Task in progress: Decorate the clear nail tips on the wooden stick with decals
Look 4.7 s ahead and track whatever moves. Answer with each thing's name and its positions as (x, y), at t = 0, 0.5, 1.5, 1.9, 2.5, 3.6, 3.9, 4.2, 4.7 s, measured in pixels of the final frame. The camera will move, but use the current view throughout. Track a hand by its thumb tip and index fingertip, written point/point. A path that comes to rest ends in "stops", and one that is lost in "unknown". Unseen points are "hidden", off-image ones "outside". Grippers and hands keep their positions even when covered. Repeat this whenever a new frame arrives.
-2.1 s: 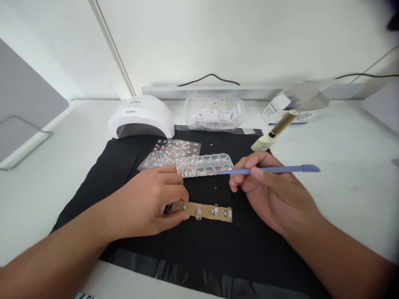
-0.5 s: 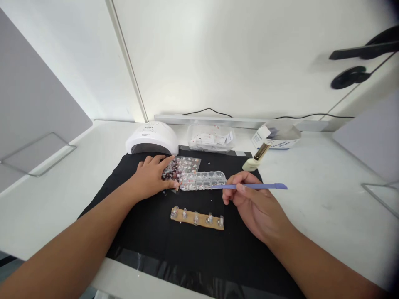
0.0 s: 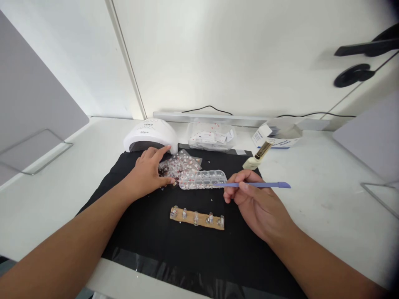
purple tweezers: (252, 184) (252, 185) (264, 185) (278, 190) (271, 198) (270, 227) (267, 234) (267, 236) (267, 238)
clear sheet of cartoon cat decals: (179, 167) (180, 168) (185, 169) (213, 180) (214, 210) (207, 215) (208, 222) (208, 216) (212, 217)
left hand: (173, 179)/(170, 148) (174, 187)/(175, 149) (172, 169)/(178, 168) (184, 197)/(206, 185) (183, 202)/(191, 178) (195, 210)/(203, 193) (195, 211)/(203, 192) (196, 211)/(205, 197) (197, 222)/(210, 206)
right hand: (237, 179)/(238, 183) (237, 180)/(238, 184) (252, 181)/(251, 183) (265, 184)/(266, 186) (260, 195)/(260, 195) (252, 226)/(247, 220) (253, 233)/(245, 229) (254, 234)/(247, 231) (262, 243)/(253, 237)

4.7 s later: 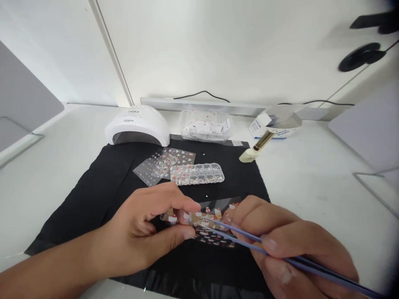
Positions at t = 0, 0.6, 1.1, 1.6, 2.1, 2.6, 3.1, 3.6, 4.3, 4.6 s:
purple tweezers: (281, 257) (281, 250) (277, 254) (277, 255) (276, 259) (276, 257) (277, 257) (275, 253) (261, 213) (260, 213)
clear sheet of cartoon cat decals: (207, 222) (208, 228) (208, 234) (209, 236) (209, 238) (208, 236) (207, 238) (198, 237) (168, 166) (169, 167)
tiny white decal: hidden hidden hidden (204, 233) (204, 233) (204, 233) (202, 233) (195, 230) (193, 215) (193, 214)
left hand: (190, 228)/(206, 210) (188, 227)/(201, 209) (189, 229)/(201, 215) (191, 231)/(202, 221) (190, 231)/(201, 220) (191, 231)/(200, 221) (191, 231)/(200, 219) (191, 226)/(197, 206) (155, 156)/(152, 147) (169, 184)/(174, 175)
right hand: (273, 262)/(264, 258) (267, 252)/(264, 253) (263, 253)/(248, 252) (270, 263)/(252, 262) (263, 259)/(246, 257) (266, 259)/(253, 262) (263, 261)/(249, 262) (259, 254)/(248, 256) (232, 211)/(229, 214) (230, 211)/(229, 216)

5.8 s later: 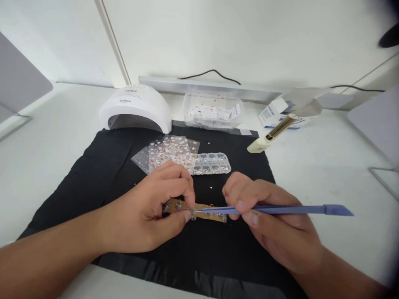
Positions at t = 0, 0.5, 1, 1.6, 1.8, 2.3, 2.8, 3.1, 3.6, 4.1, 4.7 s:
purple tweezers: (272, 210) (275, 215) (276, 214) (279, 214) (280, 214) (287, 204) (283, 186) (283, 186) (278, 190) (274, 193) (260, 194)
tiny white decal: (194, 211) (194, 213) (194, 213) (194, 212) (195, 212) (206, 209) (214, 202) (215, 203) (211, 208) (209, 211) (197, 211)
left hand: (184, 210)/(190, 216) (186, 210)/(187, 219) (185, 206)/(188, 217) (185, 206)/(189, 215) (184, 208)/(190, 215) (182, 207)/(188, 209) (191, 215)/(193, 204) (194, 220)/(200, 202) (181, 219)/(190, 201) (179, 217)/(184, 201) (189, 219)/(190, 209)
right hand: (245, 208)/(239, 214) (244, 214)/(239, 221) (253, 215)/(249, 218) (254, 212)/(249, 216) (255, 213)/(251, 217) (265, 202)/(262, 204) (260, 185)/(262, 185) (258, 185)/(262, 184) (252, 192)/(255, 190) (249, 196)/(251, 195) (235, 196)/(237, 196)

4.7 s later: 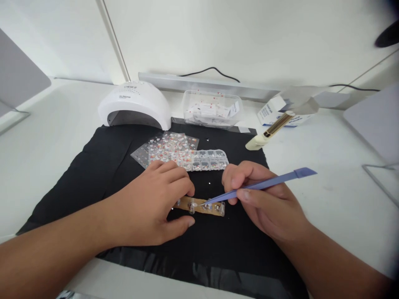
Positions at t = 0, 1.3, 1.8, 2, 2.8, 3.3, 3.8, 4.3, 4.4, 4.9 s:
purple tweezers: (256, 188) (240, 179) (238, 177) (238, 177) (237, 177) (237, 177) (238, 177) (240, 176) (241, 175) (246, 176)
left hand: (187, 213)/(188, 203) (186, 209)/(188, 206) (187, 208)/(187, 206) (187, 208)/(186, 206) (185, 209)/(187, 204) (189, 211)/(188, 208) (189, 209)/(188, 209) stops
right hand: (233, 190)/(235, 189) (221, 182)/(225, 179) (222, 180)/(225, 177) (221, 180)/(225, 177) (221, 180)/(225, 177) (221, 181)/(226, 178) (221, 180)/(224, 177) (223, 180)/(226, 176) (226, 179)/(228, 175) (233, 177)/(235, 172)

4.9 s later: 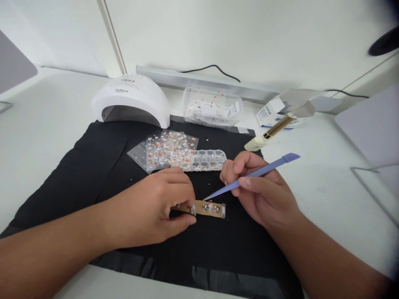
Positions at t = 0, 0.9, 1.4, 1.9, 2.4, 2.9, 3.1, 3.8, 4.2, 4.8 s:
purple tweezers: (250, 178) (252, 178) (253, 178) (255, 178) (257, 177) (257, 177) (258, 177) (260, 174) (261, 174) (265, 173)
left hand: (191, 211)/(188, 214) (189, 209)/(196, 215) (190, 210)/(195, 218) (189, 211)/(195, 216) (190, 217)/(193, 215) (192, 220)/(195, 215) (189, 219)/(195, 216) (162, 157)/(164, 153) (156, 152)/(157, 144) (167, 167)/(166, 139)
right hand: (236, 178)/(239, 174) (237, 179)/(242, 175) (238, 179)/(242, 174) (239, 179)/(243, 174) (242, 178)/(244, 173) (241, 179)/(244, 173) (243, 179)/(246, 173) (248, 173)/(249, 174) (248, 173)/(249, 172) (249, 170)/(248, 171)

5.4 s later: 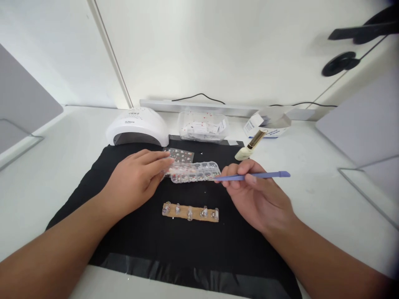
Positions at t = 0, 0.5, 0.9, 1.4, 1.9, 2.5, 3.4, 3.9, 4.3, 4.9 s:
purple tweezers: (246, 177) (253, 180) (249, 182) (253, 183) (247, 190) (246, 200) (258, 205) (273, 217) stops
clear sheet of cartoon cat decals: (180, 169) (195, 189) (197, 195) (204, 195) (199, 207) (199, 221) (206, 226) (203, 234) stops
left hand: (163, 169)/(174, 163) (177, 189)/(197, 187) (181, 194)/(202, 195) (166, 179)/(174, 148) (183, 194)/(186, 167) (186, 201)/(189, 189) (190, 208)/(197, 202) (192, 218)/(192, 220) stops
right hand: (244, 174)/(242, 174) (258, 176)/(255, 179) (244, 179)/(241, 180) (255, 178)/(252, 181) (249, 186)/(244, 189) (242, 201)/(235, 203) (248, 207)/(243, 207) (250, 217)/(246, 218) (254, 219)/(244, 220) (252, 217)/(242, 218)

